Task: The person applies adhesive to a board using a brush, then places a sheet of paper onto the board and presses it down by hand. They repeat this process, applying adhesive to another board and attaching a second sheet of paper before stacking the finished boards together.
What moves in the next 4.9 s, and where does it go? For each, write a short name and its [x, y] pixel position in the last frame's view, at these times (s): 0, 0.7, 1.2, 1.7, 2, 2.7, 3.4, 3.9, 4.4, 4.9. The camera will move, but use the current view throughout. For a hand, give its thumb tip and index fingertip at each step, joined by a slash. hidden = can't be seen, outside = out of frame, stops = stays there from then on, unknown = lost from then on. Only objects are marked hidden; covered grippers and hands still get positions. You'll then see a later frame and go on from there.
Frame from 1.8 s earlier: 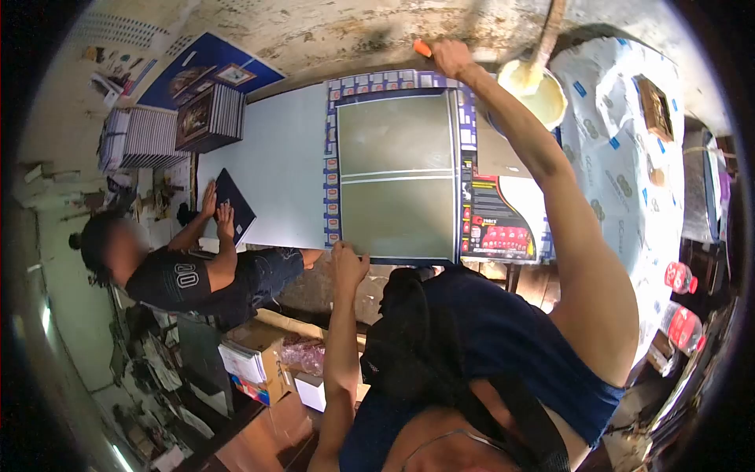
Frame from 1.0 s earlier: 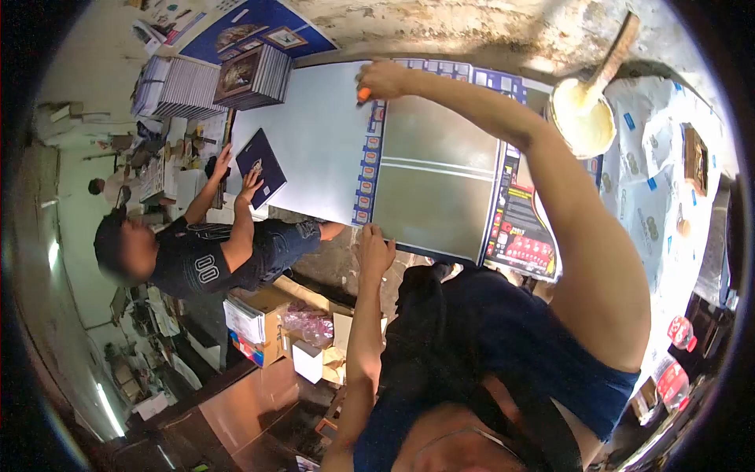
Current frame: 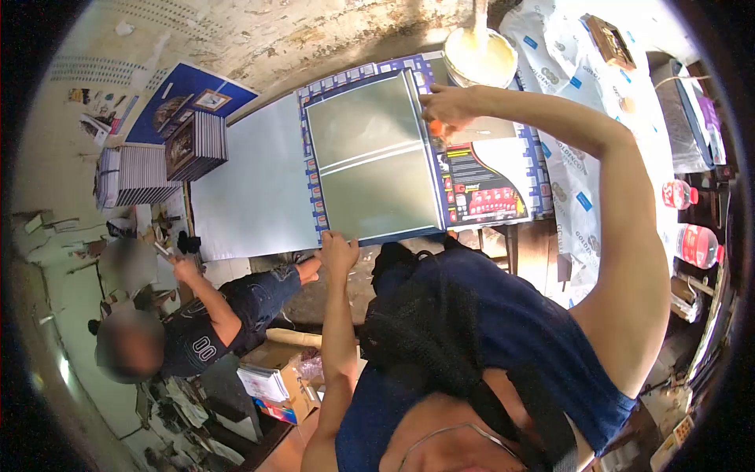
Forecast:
orange-handled glue brush: [438, 127] [463, 163] [444, 231] [511, 309] [507, 314] [529, 320] [561, 48] [484, 28] [489, 24] [478, 35]
grey book cover board with navy border: [373, 157] [373, 157] [373, 157] [373, 157] [369, 160] [291, 186] stops
left hand: [354, 240]/[337, 232] [338, 218]/[331, 208] [351, 221]/[333, 211] [316, 160]/[319, 162] [316, 162]/[317, 166] [254, 194]/[256, 194] [280, 283]/[284, 288] [334, 323]/[342, 324] [338, 326]/[346, 325] [367, 325]/[372, 324]
right hand: [444, 136]/[442, 128] [452, 152]/[462, 160] [441, 222]/[450, 224] [518, 301]/[518, 306] [514, 308]/[514, 314] [536, 315]/[538, 317] [575, 50]/[566, 38] [479, 21]/[488, 24] [479, 13]/[490, 28] [461, 25]/[482, 42]

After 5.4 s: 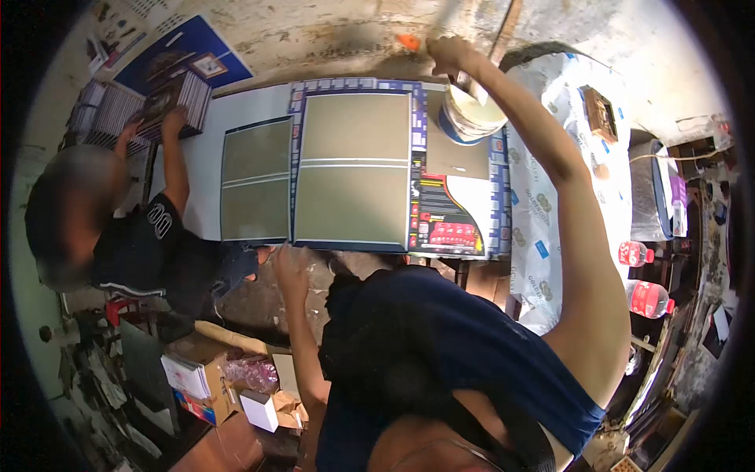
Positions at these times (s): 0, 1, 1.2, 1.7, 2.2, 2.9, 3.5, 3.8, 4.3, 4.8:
orange-handled glue brush: [434, 54] [375, 188] [402, 202] [406, 236] [432, 227] [451, 133] [394, 122] [416, 62] [395, 61] [334, 86]
left hand: [303, 255]/[287, 243] [318, 250]/[309, 207] [317, 250]/[309, 208] [317, 248]/[311, 209] [331, 261]/[326, 227] [359, 252]/[339, 231] [353, 257]/[342, 236] [352, 259]/[341, 237] [342, 240]/[314, 228] [344, 246]/[313, 233]
right hand: [440, 67]/[435, 50] [370, 182]/[384, 182] [391, 196]/[403, 196] [400, 229]/[409, 240] [418, 223]/[428, 216] [466, 119]/[458, 114] [394, 122]/[396, 121] [402, 62]/[408, 55] [392, 73]/[394, 69] [335, 86]/[332, 82]

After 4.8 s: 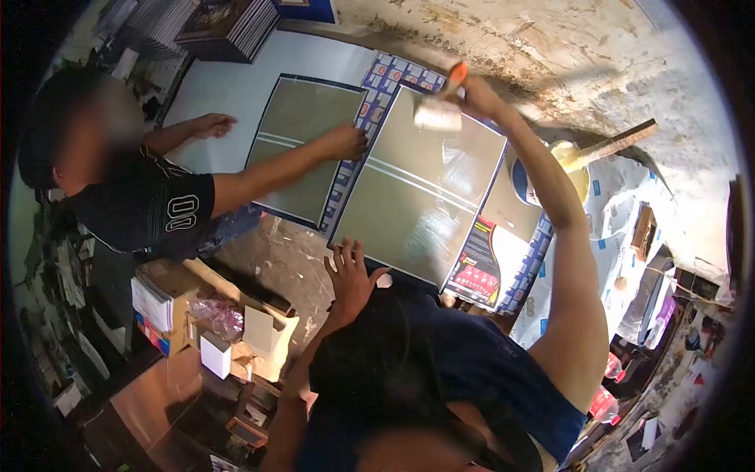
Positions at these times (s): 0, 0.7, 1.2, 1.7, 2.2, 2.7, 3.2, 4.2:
orange-handled glue brush: [446, 98] [410, 85] [389, 199] [421, 145] [464, 153] [520, 202] [493, 180] [413, 68]
right hand: [448, 98]/[445, 91] [408, 87]/[413, 80] [395, 208]/[392, 201] [423, 154]/[419, 141] [458, 156]/[456, 145] [512, 206]/[517, 202] [488, 191]/[490, 184] [408, 75]/[420, 67]

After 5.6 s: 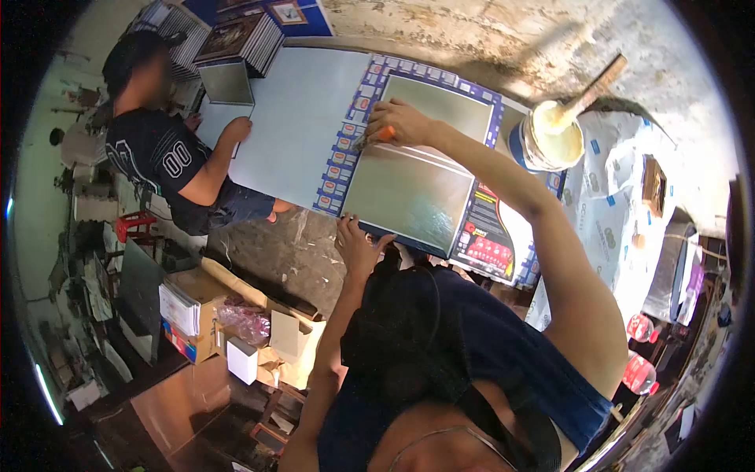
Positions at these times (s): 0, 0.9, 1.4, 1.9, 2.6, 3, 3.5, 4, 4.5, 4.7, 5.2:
orange-handled glue brush: [376, 137] [420, 129] [537, 186] [640, 179] [458, 408] [552, 372] [576, 119] [583, 114] [337, 205] [361, 171] [346, 175]
left hand: [394, 236]/[355, 217] [395, 240]/[359, 217] [398, 237]/[361, 219] [351, 173]/[331, 166] [404, 41]/[391, 55] [481, 70]/[455, 70] [370, 84]/[367, 73] [252, 172]/[257, 168] [420, 101]/[398, 107] [421, 102]/[396, 107] [427, 106]/[416, 98]
right hand: [377, 148]/[371, 138] [424, 136]/[416, 131] [532, 209]/[541, 194] [647, 178]/[643, 173] [459, 419]/[464, 412] [549, 388]/[560, 374] [574, 106]/[578, 121] [590, 105]/[584, 113] [345, 207]/[343, 193] [359, 176]/[355, 161] [345, 188]/[342, 174]

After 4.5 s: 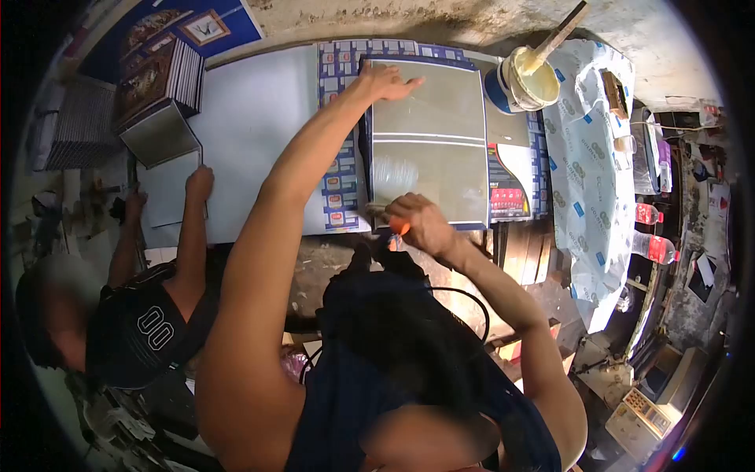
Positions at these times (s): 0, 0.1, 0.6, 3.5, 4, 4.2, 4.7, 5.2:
orange-handled glue brush: [389, 221] [405, 175] [382, 184] [446, 247] [473, 192] [422, 180] [432, 220] [459, 216]
left hand: [424, 81]/[390, 91] [424, 81]/[388, 93] [425, 83]/[399, 76] [418, 78]/[399, 70] [386, 234]/[380, 218] [393, 246]/[382, 224] [392, 250]/[381, 221] [388, 250]/[380, 222]
right hand: [399, 218]/[390, 204] [403, 181]/[393, 166] [387, 198]/[378, 185] [456, 263]/[448, 250] [461, 190]/[467, 189] [412, 178]/[421, 177] [436, 220]/[443, 224] [450, 218]/[455, 220]

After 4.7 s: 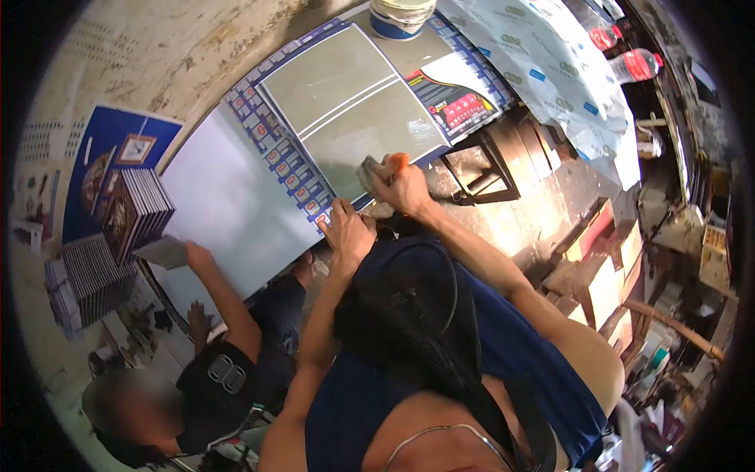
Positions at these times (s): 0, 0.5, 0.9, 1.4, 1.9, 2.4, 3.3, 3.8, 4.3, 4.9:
orange-handled glue brush: [381, 171] [392, 152] [459, 127] [480, 111] [412, 95] [394, 36] [334, 43] [289, 74] [239, 85] [324, 136]
left hand: [367, 218]/[343, 200] [364, 221]/[343, 201] [358, 223]/[343, 204] [357, 225]/[344, 204] [361, 220]/[347, 204] [385, 173]/[369, 160] [402, 165]/[375, 155] [409, 158]/[377, 154] [409, 159]/[376, 156] [389, 170]/[351, 188]
right hand: [382, 169]/[395, 168] [382, 158]/[394, 158] [440, 125]/[452, 145] [460, 111]/[467, 124] [410, 102]/[424, 100] [395, 49]/[395, 41] [334, 42]/[328, 39] [287, 76]/[282, 74] [257, 93]/[255, 88] [337, 136]/[327, 138]

